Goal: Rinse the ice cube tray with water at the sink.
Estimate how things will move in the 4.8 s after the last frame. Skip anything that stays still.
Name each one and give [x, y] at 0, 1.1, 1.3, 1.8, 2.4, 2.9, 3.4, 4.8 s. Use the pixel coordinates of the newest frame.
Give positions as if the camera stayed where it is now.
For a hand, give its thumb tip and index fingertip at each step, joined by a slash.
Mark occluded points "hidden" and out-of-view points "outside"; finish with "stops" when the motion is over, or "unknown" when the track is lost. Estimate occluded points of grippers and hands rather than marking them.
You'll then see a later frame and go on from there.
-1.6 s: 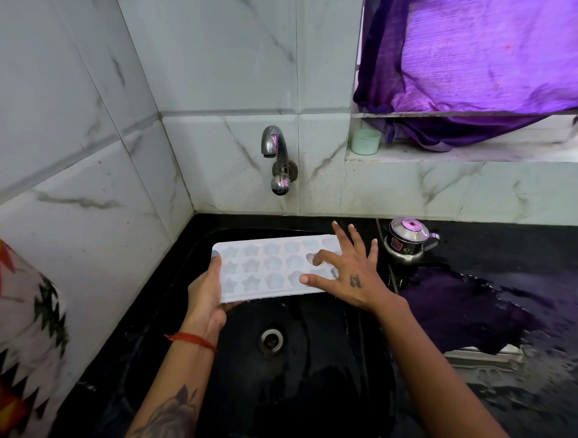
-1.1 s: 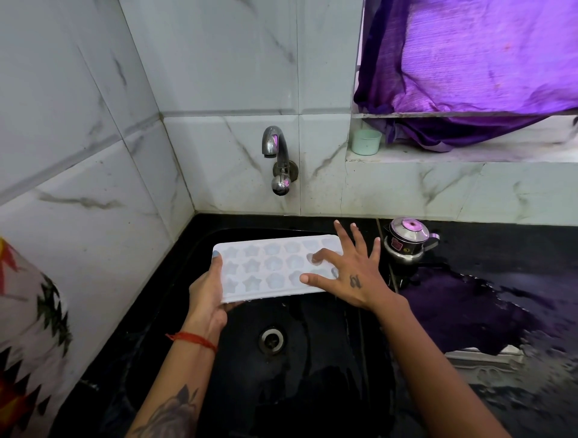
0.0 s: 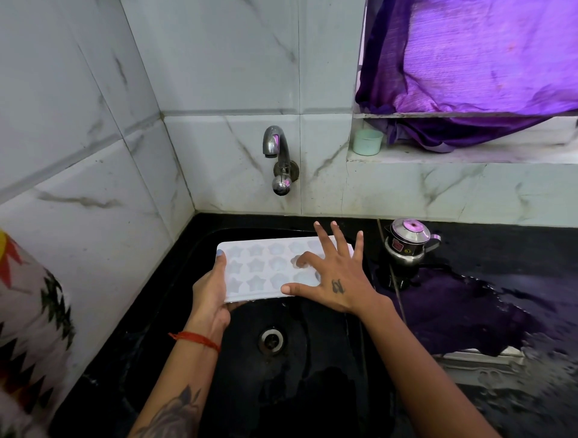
right hand: [284, 287]/[296, 265] [284, 286]/[292, 262] [285, 285]/[290, 263] [287, 283]/[296, 264] [284, 286]/[292, 267] [271, 280]/[278, 254] [265, 290]/[273, 267] [268, 288]/[277, 266]

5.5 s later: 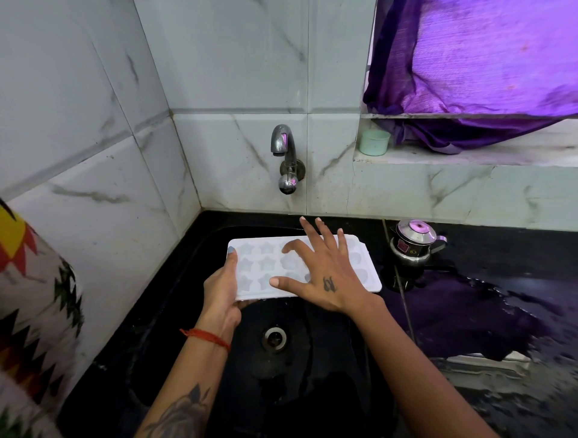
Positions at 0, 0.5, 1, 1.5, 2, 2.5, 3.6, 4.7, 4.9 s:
white ice cube tray: [302, 266] [303, 268] [306, 268] [307, 268] [307, 269] [308, 270] [314, 269] stops
left hand: [236, 246]/[248, 257] [238, 246]/[250, 258] [239, 245]/[253, 257] [241, 246]/[253, 257] [240, 246]/[254, 257] [240, 246]/[253, 258] [245, 247]/[260, 259] stops
right hand: [273, 278]/[281, 252] [257, 290]/[262, 266] [257, 288]/[261, 264] [257, 288]/[265, 266] [256, 288]/[265, 268] [256, 291]/[261, 267] [245, 293]/[250, 268] [241, 293]/[242, 265] [240, 294]/[242, 266]

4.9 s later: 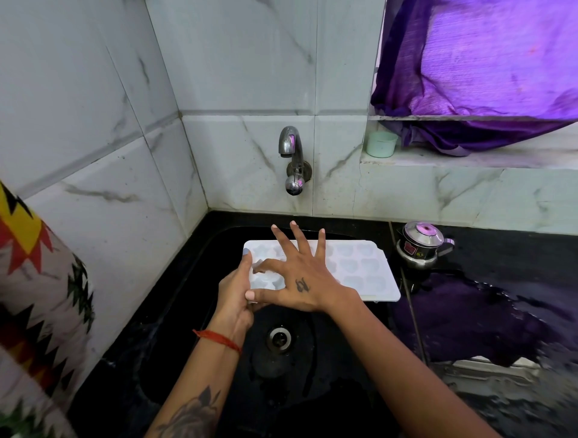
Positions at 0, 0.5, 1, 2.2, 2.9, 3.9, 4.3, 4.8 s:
white ice cube tray: [319, 270] [315, 270] [293, 261] [287, 262] stops
left hand: [250, 248]/[265, 260] [246, 248]/[260, 259] [230, 244]/[243, 256] stops
right hand: [247, 293]/[249, 266] [255, 290]/[258, 258] [318, 271]/[331, 254] [326, 275]/[339, 270] [326, 277]/[340, 276] [326, 277]/[341, 277] [327, 274]/[333, 265] [310, 278]/[317, 272]

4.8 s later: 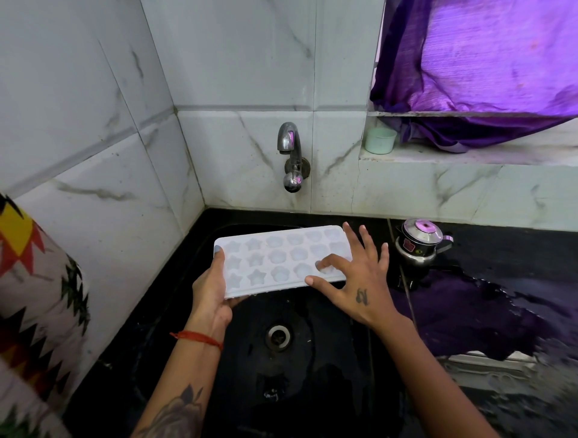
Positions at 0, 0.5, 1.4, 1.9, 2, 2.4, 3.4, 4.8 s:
right hand: [310, 277]/[317, 270] [311, 277]/[322, 274] [313, 277]/[321, 272] [312, 277]/[325, 279] [314, 275]/[326, 277] [314, 278]/[321, 276] [292, 287]/[303, 278] [294, 288]/[306, 281]

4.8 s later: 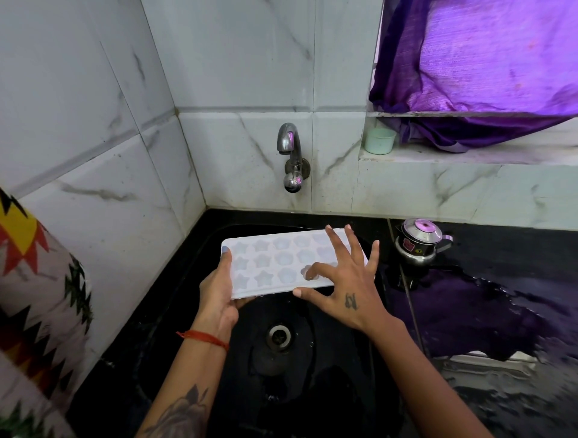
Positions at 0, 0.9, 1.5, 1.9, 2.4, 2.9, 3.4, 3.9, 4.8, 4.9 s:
white ice cube tray: [296, 262] [300, 263] [301, 265] [302, 264] [302, 265] [306, 265] [309, 266] stops
left hand: [230, 243]/[245, 256] [236, 245]/[249, 257] [238, 246]/[250, 258] [238, 246]/[251, 258] [238, 246]/[250, 259] [239, 247]/[253, 259] [243, 247]/[258, 259] [243, 248]/[256, 260] [245, 249]/[259, 259] [247, 248]/[261, 258]
right hand: [294, 287]/[306, 279] [279, 287]/[286, 281] [280, 289]/[286, 282] [281, 288]/[292, 282] [282, 290]/[292, 285] [262, 291]/[269, 279] [263, 288]/[272, 285] [263, 290]/[272, 287] [263, 283]/[269, 267] [255, 284]/[262, 270]

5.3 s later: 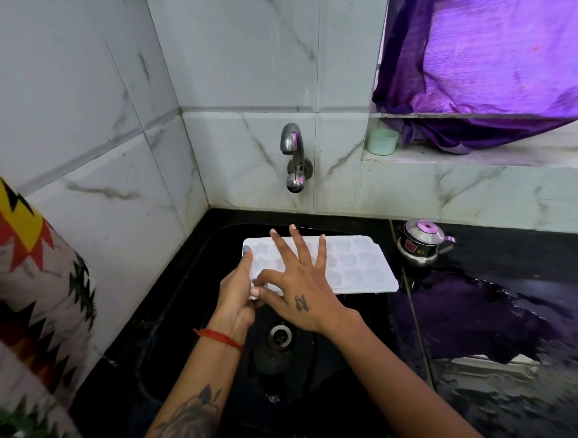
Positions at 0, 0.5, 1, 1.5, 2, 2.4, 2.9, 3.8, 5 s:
white ice cube tray: [318, 266] [318, 265] [318, 266] [310, 268] [303, 268] [301, 268] [307, 268] [295, 266] [299, 267]
left hand: [252, 245]/[263, 261] [251, 244]/[262, 259] [251, 245]/[262, 257] [245, 249]/[261, 262] [230, 250]/[253, 263] [228, 250]/[252, 262] [230, 248]/[255, 259] [220, 251]/[248, 263] [227, 250]/[251, 261]
right hand: [250, 284]/[252, 282] [248, 285]/[250, 281] [252, 288]/[257, 286] [286, 269]/[285, 241] [325, 261]/[347, 237] [288, 258]/[311, 231] [244, 269]/[253, 238] [264, 300]/[249, 273] [298, 256]/[316, 231]

